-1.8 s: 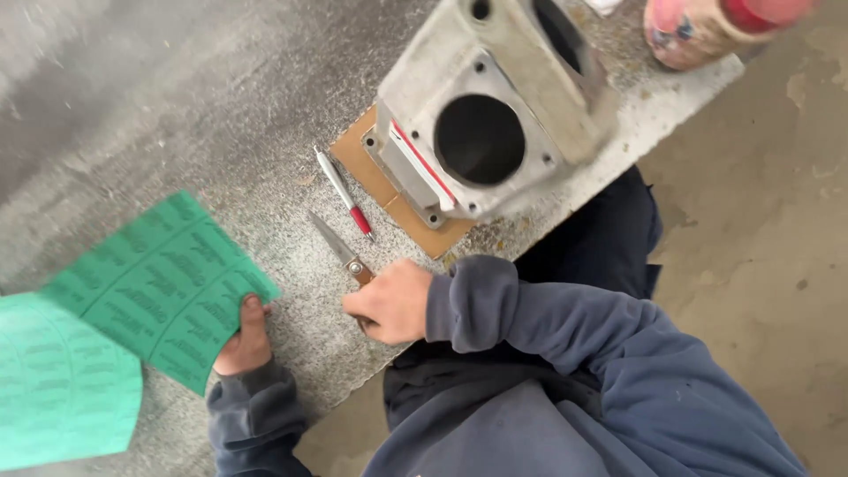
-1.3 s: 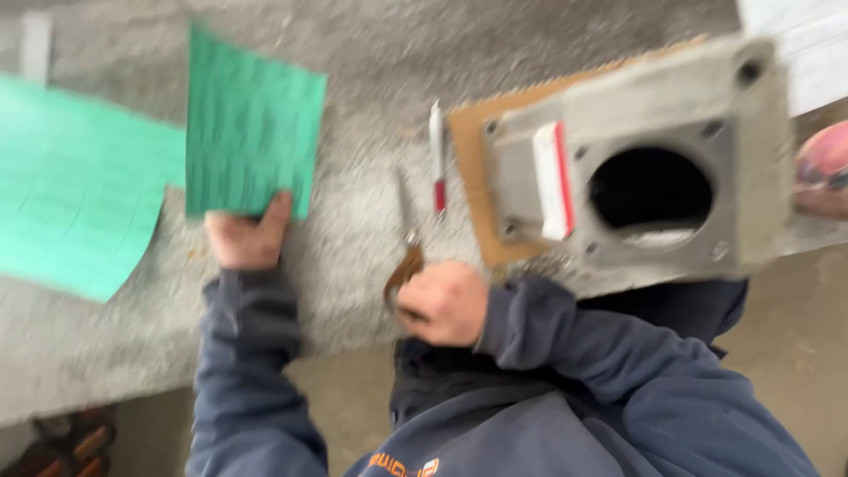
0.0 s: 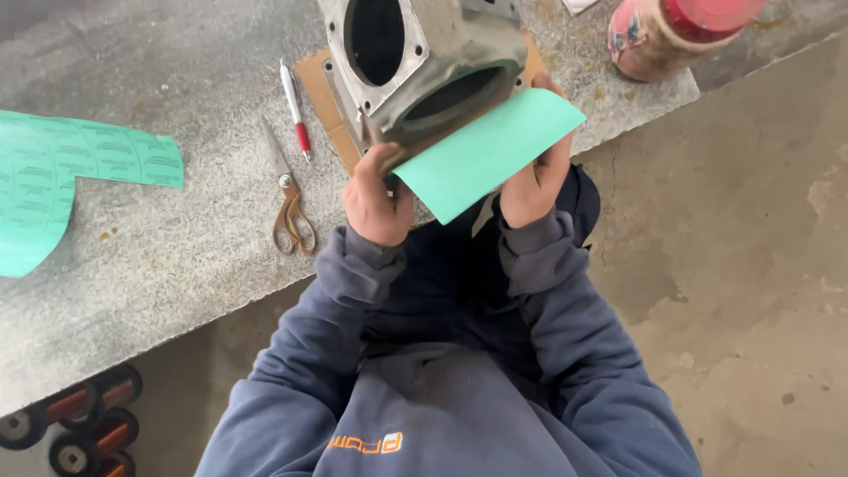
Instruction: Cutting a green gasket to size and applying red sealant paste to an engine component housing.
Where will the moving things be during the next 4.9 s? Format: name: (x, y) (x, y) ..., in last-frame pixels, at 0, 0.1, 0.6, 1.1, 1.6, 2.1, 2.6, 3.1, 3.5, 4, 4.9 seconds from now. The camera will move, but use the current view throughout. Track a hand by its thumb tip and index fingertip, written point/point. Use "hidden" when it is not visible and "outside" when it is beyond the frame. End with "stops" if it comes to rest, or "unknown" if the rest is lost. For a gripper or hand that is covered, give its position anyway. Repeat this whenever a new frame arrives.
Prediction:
small square green gasket piece: (488, 151) (484, 137) (505, 178) (478, 206) (511, 170) (480, 182) (567, 278) (592, 271) (568, 266) (565, 286) (581, 275)
left hand: (402, 172)/(389, 141) (403, 165)/(389, 142) (414, 182)/(415, 167) (456, 280)/(446, 194) (435, 217)/(444, 186) (410, 206)/(427, 200) (553, 336)/(530, 310) (554, 277)/(572, 252) (544, 273)/(545, 214) (535, 286)/(551, 257) (551, 300)/(526, 218)
right hand: (521, 132)/(550, 86) (527, 133)/(553, 82) (548, 135)/(555, 127) (529, 200)/(528, 177) (556, 160)/(560, 130) (582, 159)/(550, 140) (582, 224)/(565, 212) (631, 340)/(617, 237) (534, 283)/(578, 241) (514, 303)/(579, 255) (564, 303)/(625, 249)

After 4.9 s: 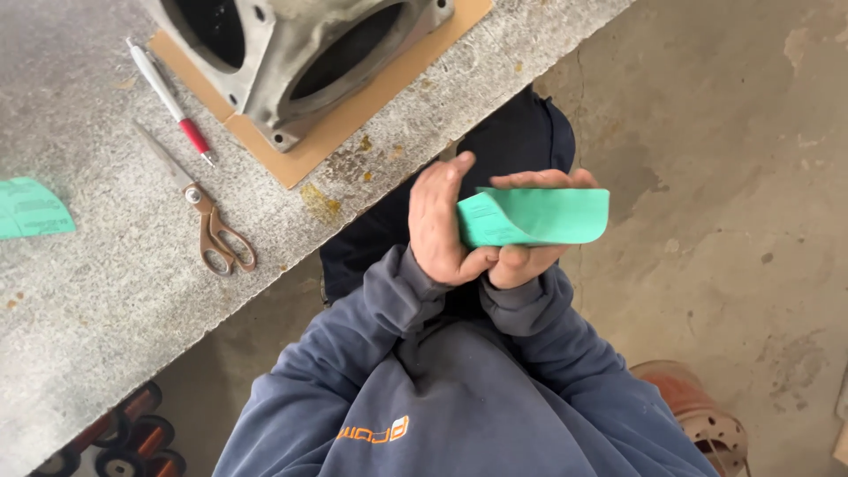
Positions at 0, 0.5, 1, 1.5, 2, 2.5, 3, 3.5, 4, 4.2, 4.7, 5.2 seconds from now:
small square green gasket piece: (530, 217) (539, 200) (528, 217) (526, 208) (532, 221) (513, 243) (516, 226) (500, 218) (485, 205) (478, 201) (515, 210) (508, 218)
left hand: (503, 252)/(455, 165) (507, 242)/(466, 176) (488, 242)/(489, 183) (497, 243)/(479, 192) (488, 249)/(479, 189) (499, 269)/(489, 211) (502, 253)/(477, 202) (482, 240)/(443, 209) (460, 219)/(421, 160) (460, 210)/(426, 165) (484, 248)/(441, 171) (494, 248)/(458, 225)
right hand: (515, 256)/(578, 173) (519, 241)/(557, 182) (500, 253)/(524, 186) (542, 242)/(532, 165) (571, 256)/(542, 177) (541, 270)/(519, 221) (588, 247)/(554, 195) (540, 233)/(544, 154) (532, 206)/(550, 148) (515, 203)/(528, 135) (538, 227)/(545, 172) (515, 237)/(540, 200)

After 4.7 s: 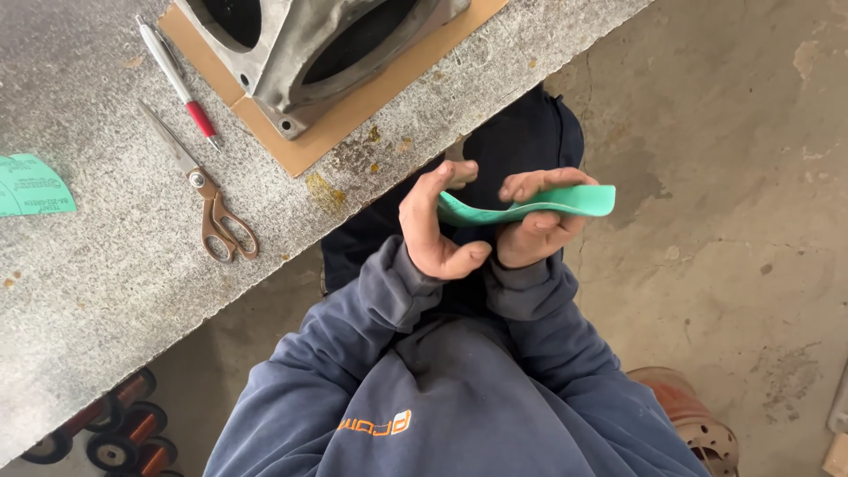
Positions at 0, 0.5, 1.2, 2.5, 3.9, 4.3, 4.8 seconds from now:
small square green gasket piece: (523, 208) (515, 217) (510, 206) (471, 183) (458, 225) (453, 211) (473, 228)
left hand: (491, 244)/(452, 166) (500, 245)/(465, 221) (485, 223)/(463, 193) (429, 189)/(432, 168) (468, 229)/(437, 138) (484, 209)/(435, 172) (497, 246)/(450, 180)
right hand: (545, 225)/(554, 172) (522, 235)/(547, 200) (528, 226)/(559, 181) (536, 165)/(536, 158) (498, 236)/(471, 226) (511, 213)/(521, 155) (478, 255)/(501, 213)

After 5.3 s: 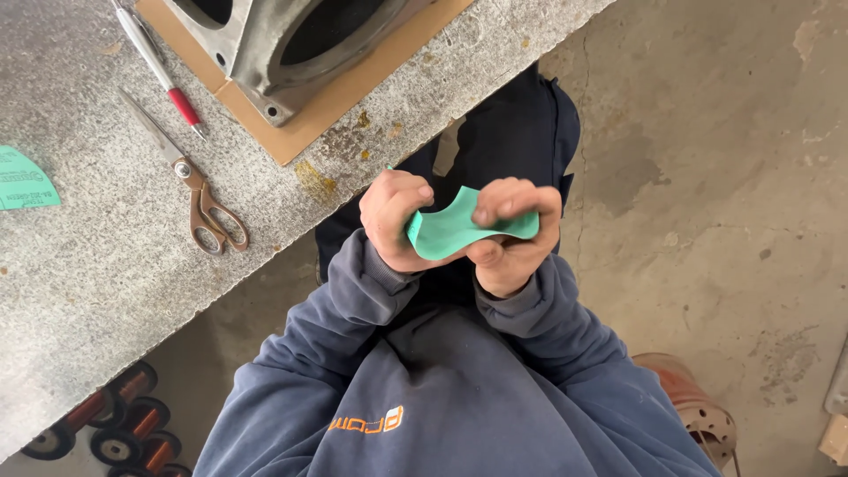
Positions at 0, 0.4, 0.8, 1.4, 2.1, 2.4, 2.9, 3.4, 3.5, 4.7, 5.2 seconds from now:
small square green gasket piece: (464, 228) (463, 217) (479, 172) (440, 152) (453, 46) (418, 79) (395, 69) (400, 25) (401, 20) (376, 6) (370, 5)
left hand: (480, 227)/(425, 193) (458, 256)/(385, 191) (427, 222)/(421, 192) (402, 213)/(405, 204) (357, 167)/(343, 153) (342, 154)/(335, 137) (300, 122)/(277, 107) (294, 103)/(270, 92) (292, 99)/(269, 92) stops
right hand: (475, 258)/(508, 210) (484, 232)/(513, 174) (541, 162)/(559, 136) (510, 167)/(510, 160) (482, 87)/(537, 26) (503, 49)/(510, 5) (485, 42)/(484, 17) (478, 13)/outside (480, 8)/outside outside outside

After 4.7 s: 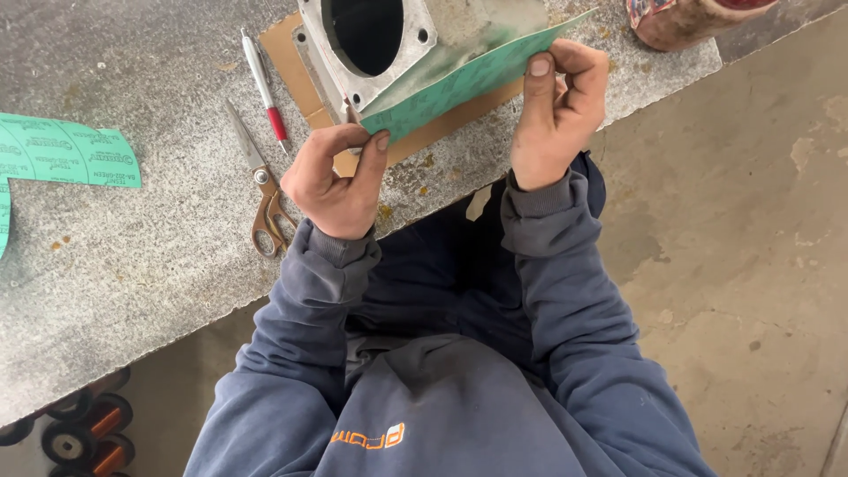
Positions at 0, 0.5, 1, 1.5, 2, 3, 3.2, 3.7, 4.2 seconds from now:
small square green gasket piece: (466, 82) (462, 81) (448, 95) (445, 101) (446, 102) (482, 271) (522, 284) (500, 290) (273, 252)
brown-handled scissors: (262, 182) (262, 182) (262, 182) (262, 182) (262, 182) (262, 182) (262, 182) (217, 272) (117, 223)
white and red pen: (264, 90) (264, 90) (264, 90) (264, 90) (264, 90) (264, 90) (264, 90) (209, 117) (170, 110)
left hand: (380, 134)/(362, 133) (377, 135)/(360, 134) (375, 140)/(357, 137) (382, 140)/(363, 142) (381, 141)/(364, 142) (393, 268)/(395, 261) (343, 214)/(324, 169) (211, 194)/(175, 161) (273, 277)/(243, 221)
right hand: (541, 62)/(551, 54) (537, 55)/(547, 51) (536, 63)/(548, 63) (537, 65)/(547, 64) (535, 65)/(545, 66) (558, 264)/(557, 251) (589, 256)/(582, 242) (591, 278)/(586, 264) (368, 284)/(354, 250)

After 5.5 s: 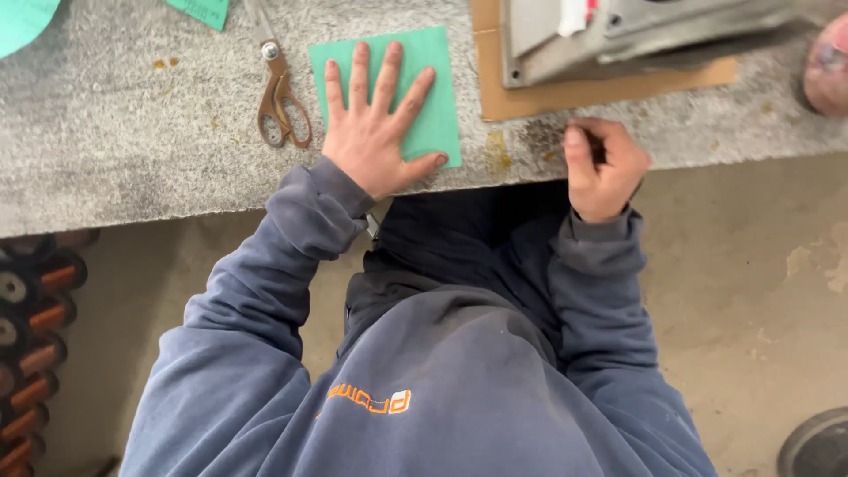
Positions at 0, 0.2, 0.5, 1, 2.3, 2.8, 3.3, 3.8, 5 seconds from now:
small square green gasket piece: (387, 101) (388, 91) (364, 125) stops
paste jar with red lid: (828, 66) (828, 66) (828, 66) (823, 59) (531, 320) (613, 281) (599, 261) (578, 261) (559, 249)
left hand: (442, 159)/(427, 70) (444, 149)/(428, 63) (453, 167)/(461, 140) (732, 182)/(789, 144) (495, 349)/(611, 254) (517, 331)/(586, 220) (554, 265)/(583, 194) (586, 250)/(597, 193) (604, 251)/(610, 185)
right hand: (577, 131)/(581, 125) (604, 141)/(598, 135) (671, 218)/(664, 210) outside (551, 371)/(558, 341) (599, 364)/(659, 295) (613, 334)/(659, 262) (654, 294)/(642, 306) (647, 321)/(715, 248)

